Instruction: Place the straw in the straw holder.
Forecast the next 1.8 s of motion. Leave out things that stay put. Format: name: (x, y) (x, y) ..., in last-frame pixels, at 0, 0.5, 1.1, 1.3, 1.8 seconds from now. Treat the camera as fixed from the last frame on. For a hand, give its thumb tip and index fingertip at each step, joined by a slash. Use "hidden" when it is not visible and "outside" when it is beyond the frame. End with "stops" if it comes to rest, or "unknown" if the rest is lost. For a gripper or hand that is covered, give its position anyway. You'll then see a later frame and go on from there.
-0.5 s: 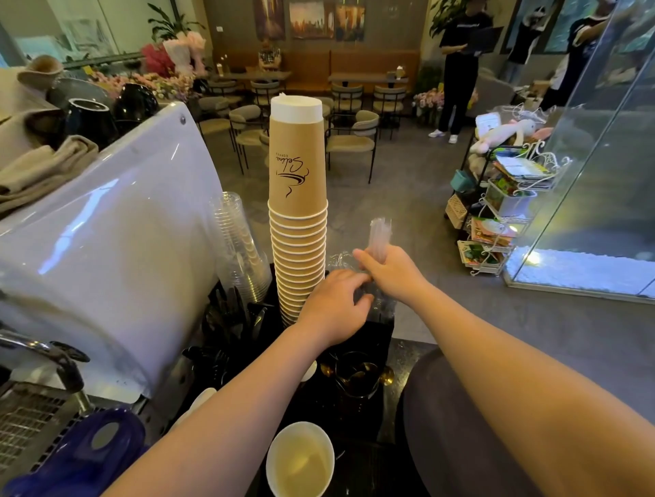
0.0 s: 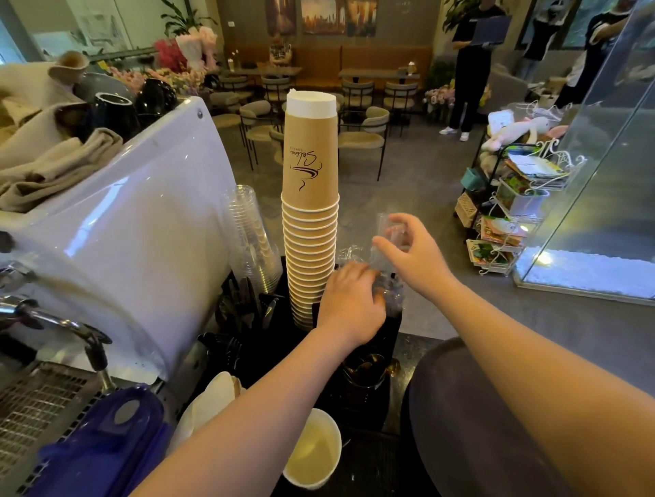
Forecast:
bunch of clear wrapped straws: (387, 249) (375, 251) (373, 262) (373, 270) (377, 286)
left hand: (381, 288)/(377, 270) (387, 297)/(372, 263) (386, 295)/(373, 266) (386, 299)/(373, 267) (364, 302)/(370, 278)
right hand: (376, 238)/(386, 219) (376, 256)/(375, 251) (370, 235)/(366, 231) (376, 252)/(372, 257) (374, 262)/(371, 264)

